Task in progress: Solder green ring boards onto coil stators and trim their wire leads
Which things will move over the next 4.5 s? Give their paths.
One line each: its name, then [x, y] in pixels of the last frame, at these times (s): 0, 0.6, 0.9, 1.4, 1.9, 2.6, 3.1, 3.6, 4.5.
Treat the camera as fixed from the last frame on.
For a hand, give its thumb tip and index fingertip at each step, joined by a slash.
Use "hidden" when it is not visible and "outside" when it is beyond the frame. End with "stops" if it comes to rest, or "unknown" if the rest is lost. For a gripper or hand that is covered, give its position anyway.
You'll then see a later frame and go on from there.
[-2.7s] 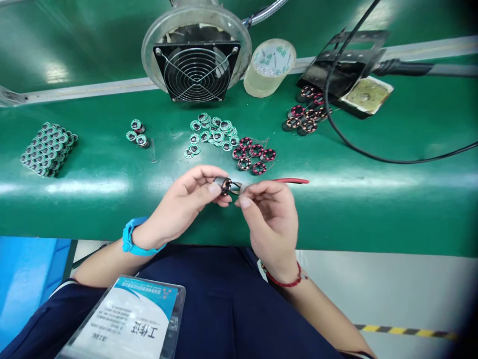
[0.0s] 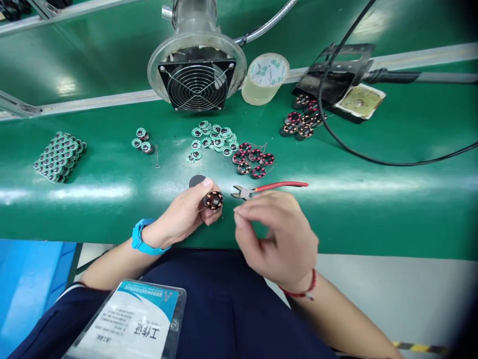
left hand: [216, 173]/[212, 208] [211, 181]/[217, 208] [220, 187]/[214, 208] [204, 190]/[217, 204] [209, 190]/[221, 204] [220, 187]/[216, 210] [220, 184]/[217, 209] [228, 188]/[217, 209] [213, 181]/[218, 203]
right hand: [236, 218]/[233, 225] [226, 211]/[223, 215] [222, 211]/[219, 216] [223, 213]/[217, 214] [233, 205]/[228, 212] [226, 212]/[216, 211] [225, 212]/[218, 215] [225, 211]/[222, 217] [241, 208]/[235, 216]

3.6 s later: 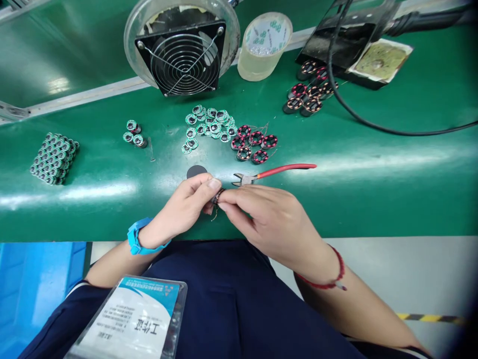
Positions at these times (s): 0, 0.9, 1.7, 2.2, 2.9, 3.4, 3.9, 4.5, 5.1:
red-handled wire cutters: [265, 181] [265, 181] [265, 181] [265, 181] [265, 181] [265, 181] [265, 181] [269, 187] [267, 201]
copper-wound coil stator: [217, 195] [216, 190] [223, 197] [228, 190] [230, 195] [226, 192] [221, 204] [220, 207] [218, 209]
left hand: [225, 177]/[216, 201] [207, 171]/[216, 194] [213, 193]/[225, 187] [222, 190]/[229, 182] [221, 199]/[229, 183] [235, 190]/[229, 179] [232, 206]/[234, 196] [236, 191]/[238, 203] [235, 190]/[243, 212]
right hand: [223, 202]/[221, 209] [240, 198]/[234, 207] [264, 175]/[268, 185] [236, 188]/[238, 193] [234, 184]/[235, 187] [256, 174]/[253, 174] [264, 164]/[258, 173] [269, 195]/[273, 174] [262, 205]/[253, 185]

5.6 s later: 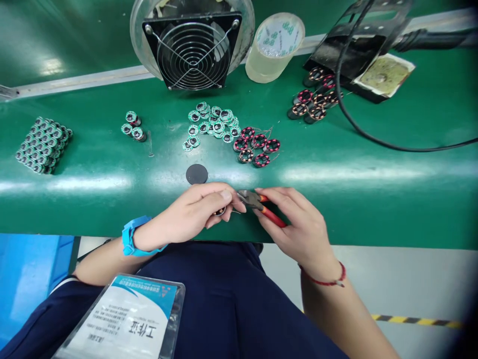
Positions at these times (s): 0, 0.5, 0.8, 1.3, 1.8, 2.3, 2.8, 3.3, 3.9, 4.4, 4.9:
red-handled wire cutters: [265, 206] [278, 207] [267, 211] [266, 210] [267, 210] [282, 210] [328, 198] [352, 204] [385, 213] [286, 209] [278, 194]
copper-wound coil stator: [219, 210] [215, 201] [213, 196] [214, 195] [215, 196] [222, 194] [249, 164] stops
copper-wound coil stator: [297, 111] [297, 111] [297, 111] [297, 111] [297, 111] [297, 111] [297, 111] [293, 131] [285, 173] [246, 203] [234, 202]
left hand: [237, 191]/[243, 213] [238, 193]/[244, 204] [235, 197]/[237, 208] [237, 196]/[238, 206] [239, 196]/[238, 206] [237, 203]/[242, 187] [248, 176]/[258, 166] [304, 117]/[294, 104] [308, 191]/[299, 170] [259, 217]/[277, 202] [244, 213]/[242, 197]
right hand: [259, 208]/[253, 193] [265, 208]/[262, 193] [261, 212]/[256, 196] [260, 211]/[256, 195] [262, 210]/[255, 196] [280, 214]/[275, 195] [318, 206]/[333, 181] [331, 207]/[367, 186] [331, 209]/[329, 193] [254, 215]/[257, 206] [243, 210]/[246, 211]

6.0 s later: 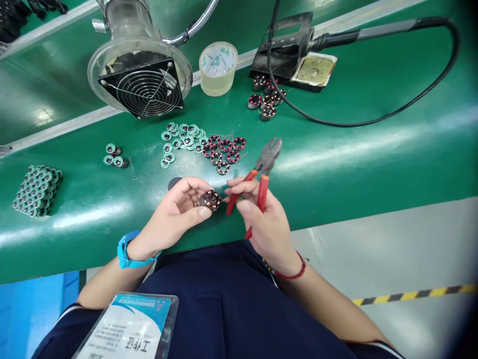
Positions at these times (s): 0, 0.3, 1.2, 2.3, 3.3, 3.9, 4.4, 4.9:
red-handled wire cutters: [258, 179] [249, 184] [240, 191] [241, 187] [248, 207] [244, 211] [249, 211] [246, 215]
copper-wound coil stator: [210, 200] [212, 208] [212, 213] [201, 208] [188, 206] [188, 207] [190, 211] [191, 213]
left hand: [212, 210]/[210, 193] [215, 221]/[216, 200] [216, 216]/[216, 210] [218, 207]/[212, 207] [208, 198]/[212, 207] [208, 201]/[211, 209] [211, 210]/[212, 214] [214, 212]/[210, 217]
right hand: [234, 201]/[232, 192] [221, 203]/[222, 206] [222, 205]/[218, 207] [216, 209]/[217, 212] [241, 214]/[241, 212] [238, 217]/[239, 219] [241, 217]/[241, 217] [241, 220]/[240, 222]

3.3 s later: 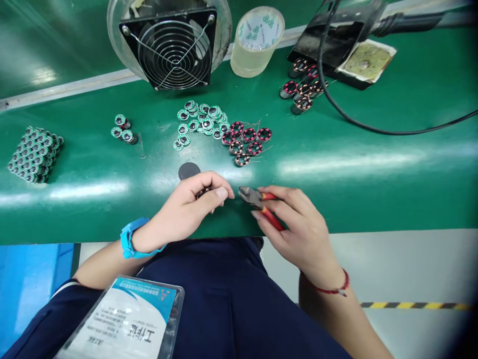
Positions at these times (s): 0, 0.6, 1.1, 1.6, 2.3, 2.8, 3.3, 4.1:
red-handled wire cutters: [265, 203] [260, 207] [267, 208] [262, 212] [264, 213] [265, 213] [271, 208] [265, 210]
copper-wound coil stator: [204, 193] [204, 195] [206, 200] [207, 202] [209, 203] [210, 204] hidden hidden
left hand: [230, 188]/[232, 198] [230, 191]/[229, 200] [233, 202]/[231, 206] [235, 204]/[229, 209] [234, 207]/[229, 214] [233, 207]/[229, 213] [230, 197]/[237, 216] [233, 200]/[242, 218]
right hand: [255, 210]/[257, 208] [253, 212]/[254, 215] [256, 213]/[256, 214] [256, 217]/[254, 218] [258, 219]/[257, 218] [258, 218]/[259, 217] [262, 213]/[263, 213] [256, 216]/[258, 216]

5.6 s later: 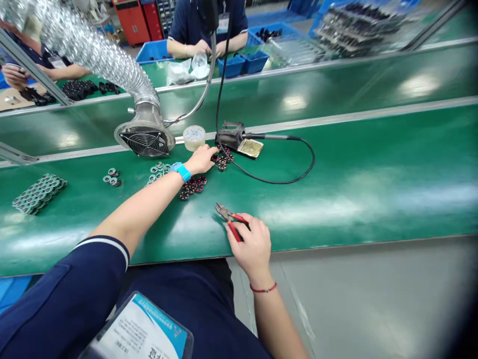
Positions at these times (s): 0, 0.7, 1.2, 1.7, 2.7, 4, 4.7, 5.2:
red-handled wire cutters: [232, 220] [231, 224] [127, 217] [111, 214] [160, 203] [155, 215] [162, 207] [162, 210]
red-wound coil stator: [215, 157] [63, 241] outside [24, 217] [102, 205] [107, 204] [116, 207] [112, 210]
left hand: [213, 163]/[218, 153] [130, 228]/[138, 210] [76, 218]/[100, 207] [86, 221]/[98, 225] [133, 225]/[144, 221] [140, 219]/[146, 216] [147, 225]/[148, 215] [147, 225]/[147, 224]
right hand: [230, 226]/[230, 226] [222, 226]/[221, 224] [117, 225]/[114, 221] [99, 226]/[99, 230] [146, 215]/[145, 220] [149, 224]/[148, 226] [149, 217]/[148, 214] [149, 218]/[146, 219]

